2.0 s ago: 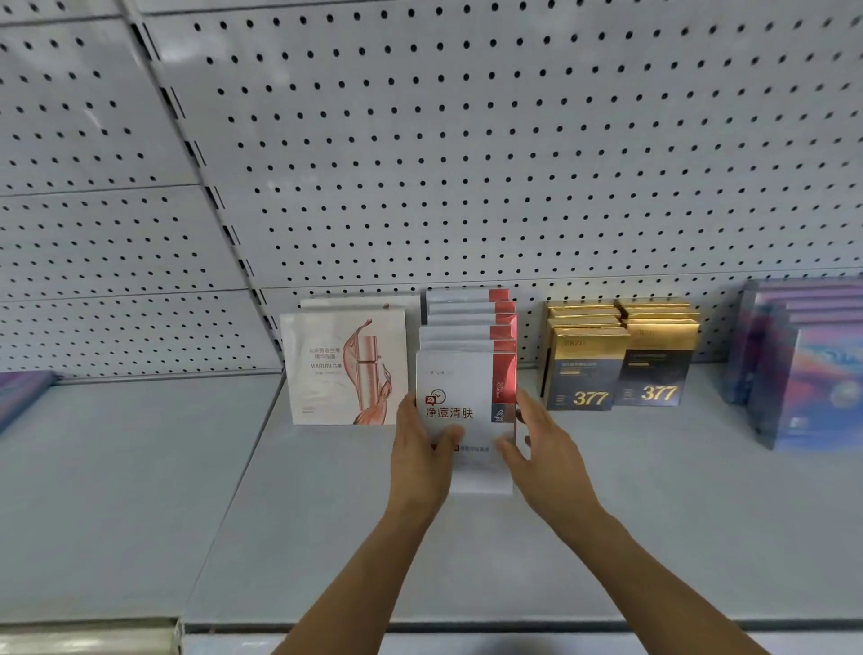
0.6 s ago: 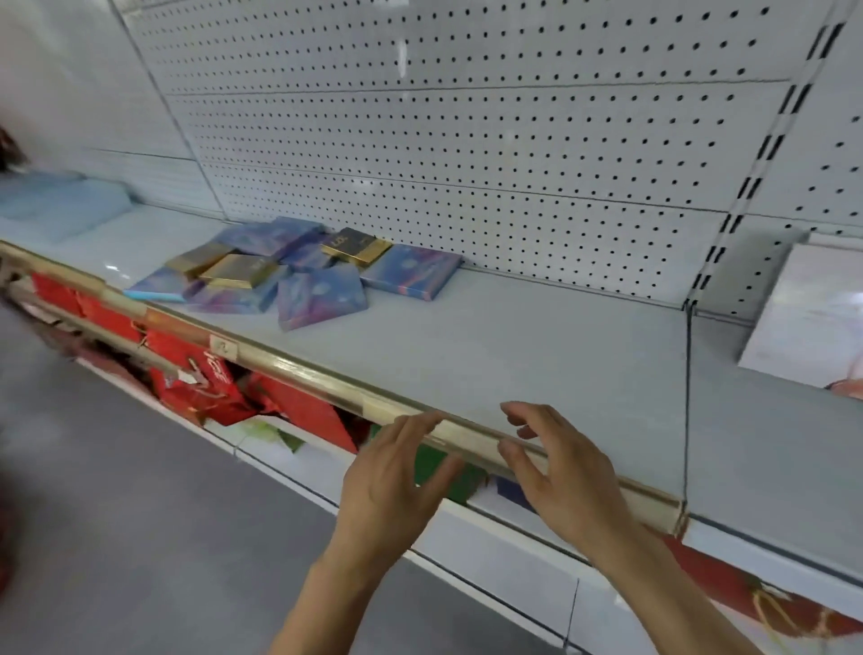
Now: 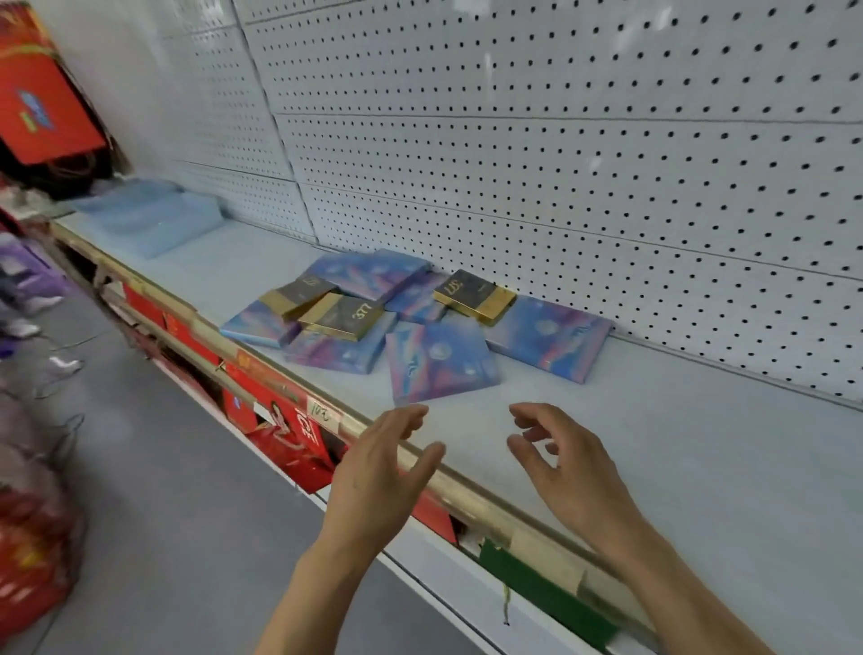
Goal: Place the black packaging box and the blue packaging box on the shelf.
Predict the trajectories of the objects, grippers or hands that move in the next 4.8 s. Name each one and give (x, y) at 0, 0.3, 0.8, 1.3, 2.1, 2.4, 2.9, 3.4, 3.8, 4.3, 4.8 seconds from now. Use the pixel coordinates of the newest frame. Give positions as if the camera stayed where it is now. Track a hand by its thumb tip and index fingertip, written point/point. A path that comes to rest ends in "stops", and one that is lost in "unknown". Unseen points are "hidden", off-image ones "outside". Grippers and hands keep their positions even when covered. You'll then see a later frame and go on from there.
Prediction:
black and gold 377 box: (343, 316) (343, 316) (342, 309) (350, 317) (372, 317) (417, 337) (737, 594) outside hidden hidden hidden
blue iridescent SYRINX box: (440, 359) (440, 359) (434, 360) (422, 356) (436, 364) (500, 402) outside hidden hidden hidden hidden
left hand: (443, 445)/(430, 407) (391, 379)/(384, 353) (346, 321)/(332, 288) (344, 331)/(352, 293) (353, 303)/(355, 298) (398, 306)/(406, 305) (716, 513)/(732, 509) outside unknown
right hand: (510, 435)/(508, 406) (465, 379)/(468, 358) (421, 373)/(481, 360) (403, 370)/(468, 372) (446, 374)/(470, 379) (524, 408)/(558, 418) outside unknown

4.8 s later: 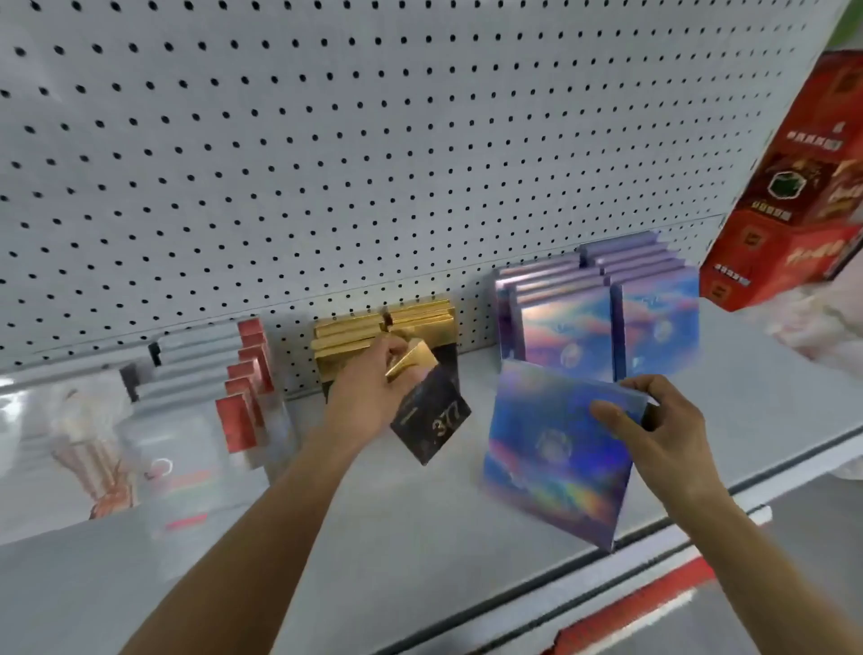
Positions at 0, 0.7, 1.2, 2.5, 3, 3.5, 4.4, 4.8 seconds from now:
black and gold 377 box: (422, 402) (355, 384) stops
blue iridescent SYRINX box: (560, 450) (589, 385) (578, 363) (584, 358) (577, 362) stops
left hand: (422, 367)/(406, 345) (437, 343)/(433, 317) (551, 376)/(507, 309) (573, 340)/(588, 305) (544, 391)/(529, 340) outside unknown
right hand: (595, 407)/(614, 396) (608, 347)/(619, 328) (593, 324)/(586, 300) (598, 397)/(610, 342) (578, 424)/(572, 383) outside/(247, 609) unknown

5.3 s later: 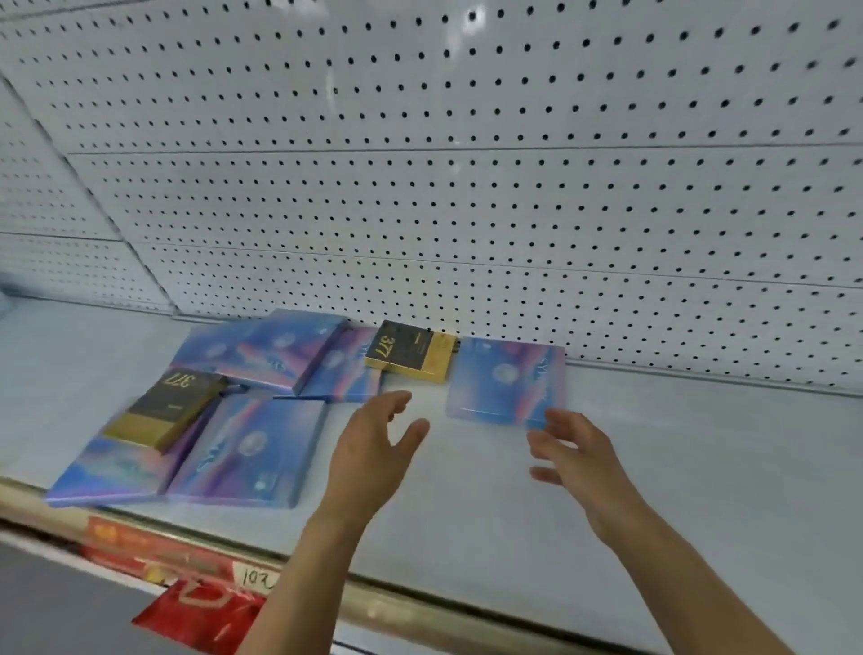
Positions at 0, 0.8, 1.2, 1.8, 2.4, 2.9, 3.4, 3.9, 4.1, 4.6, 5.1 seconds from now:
black and gold 377 box: (411, 351) (421, 346) (427, 357) (778, 533) outside outside outside hidden hidden hidden hidden
blue iridescent SYRINX box: (507, 382) (520, 379) (553, 400) outside outside outside outside outside outside outside outside
left hand: (426, 422)/(409, 394) (409, 336)/(397, 343) (415, 354)/(415, 346) (739, 514)/(724, 506) outside outside outside outside outside outside outside
right hand: (530, 433)/(542, 416) (525, 382)/(523, 394) (583, 406)/(580, 406) outside unknown

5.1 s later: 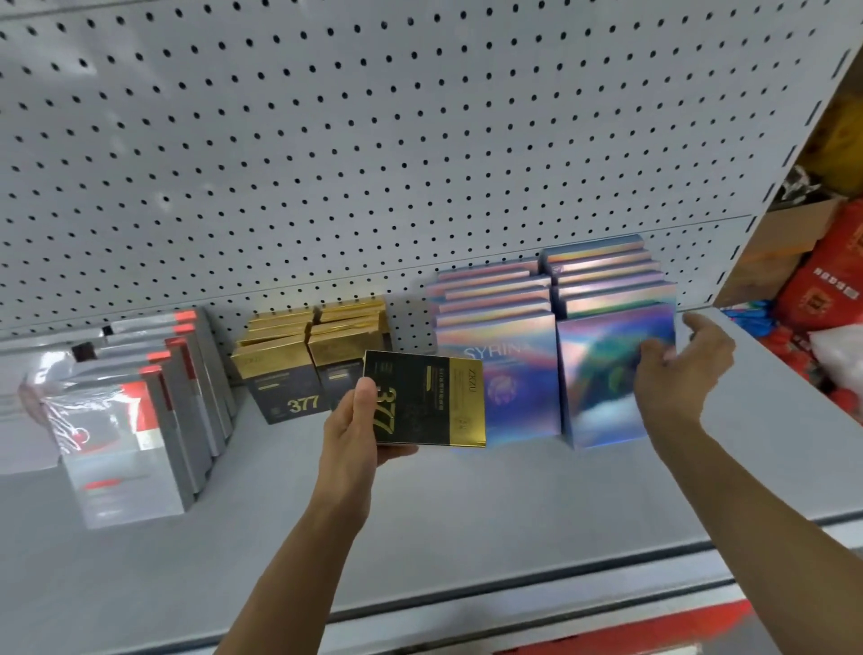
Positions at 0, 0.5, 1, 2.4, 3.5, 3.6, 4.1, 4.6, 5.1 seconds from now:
black and gold 377 box: (425, 400) (343, 404) (353, 384) (361, 372) stops
left hand: (363, 378)/(389, 385) (279, 409)/(297, 402) (265, 394)/(245, 342) outside outside outside outside outside outside
right hand: (658, 343)/(682, 320) (363, 399)/(382, 370) (353, 361)/(341, 335) outside outside outside outside outside outside

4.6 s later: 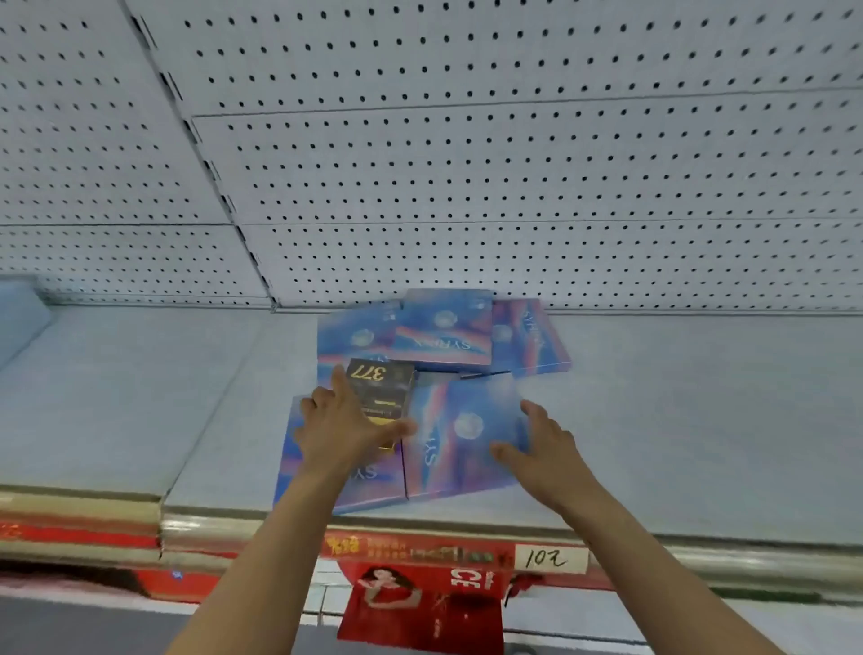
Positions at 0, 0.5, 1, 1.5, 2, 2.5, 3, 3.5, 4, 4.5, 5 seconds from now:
black and gold 377 box: (376, 398) (395, 409) (427, 413) (791, 493) outside outside outside outside outside outside outside
blue iridescent SYRINX box: (462, 434) (457, 440) (557, 449) outside outside outside outside outside outside outside outside
left hand: (416, 422)/(337, 370) (415, 428)/(368, 376) (432, 416)/(426, 406) (829, 506)/(782, 485) outside outside outside outside outside outside outside
right hand: (493, 444)/(520, 402) (489, 417)/(505, 422) (603, 460)/(601, 466) outside outside outside outside outside outside outside outside

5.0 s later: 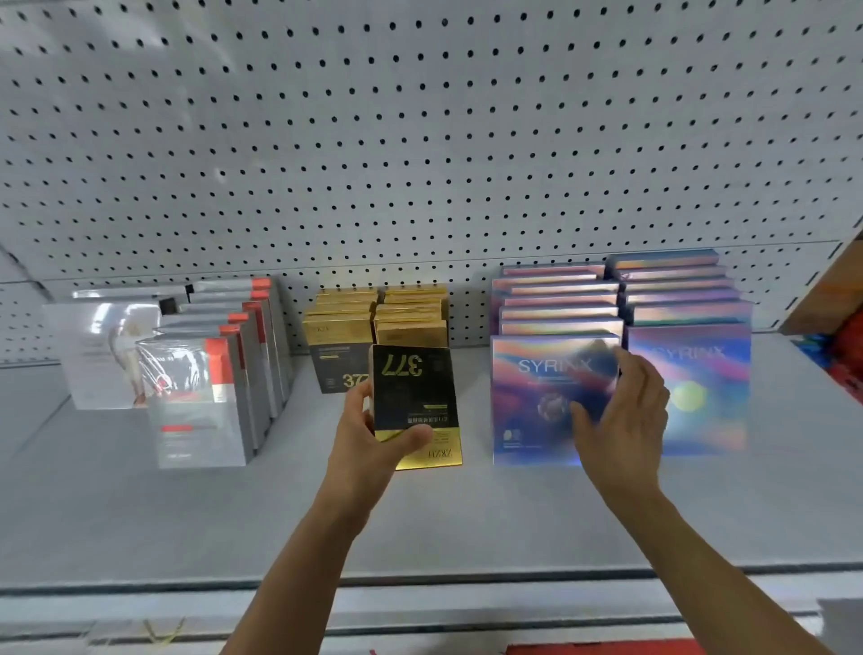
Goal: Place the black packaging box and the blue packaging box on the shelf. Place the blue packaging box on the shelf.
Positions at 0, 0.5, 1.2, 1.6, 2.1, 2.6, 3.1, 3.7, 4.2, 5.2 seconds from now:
black and gold 377 box: (415, 406) (344, 392) (341, 362) (339, 363) (339, 363) (339, 363) hidden hidden hidden hidden
left hand: (432, 428)/(392, 381) (333, 368)/(311, 345) (328, 353)/(351, 304) (331, 406)/(325, 346) (39, 616)/(73, 551) outside outside outside outside outside
right hand: (576, 408)/(615, 357) (428, 387)/(421, 346) (403, 387)/(413, 331) (352, 436)/(365, 386) (73, 620)/(108, 576) outside outside outside outside outside

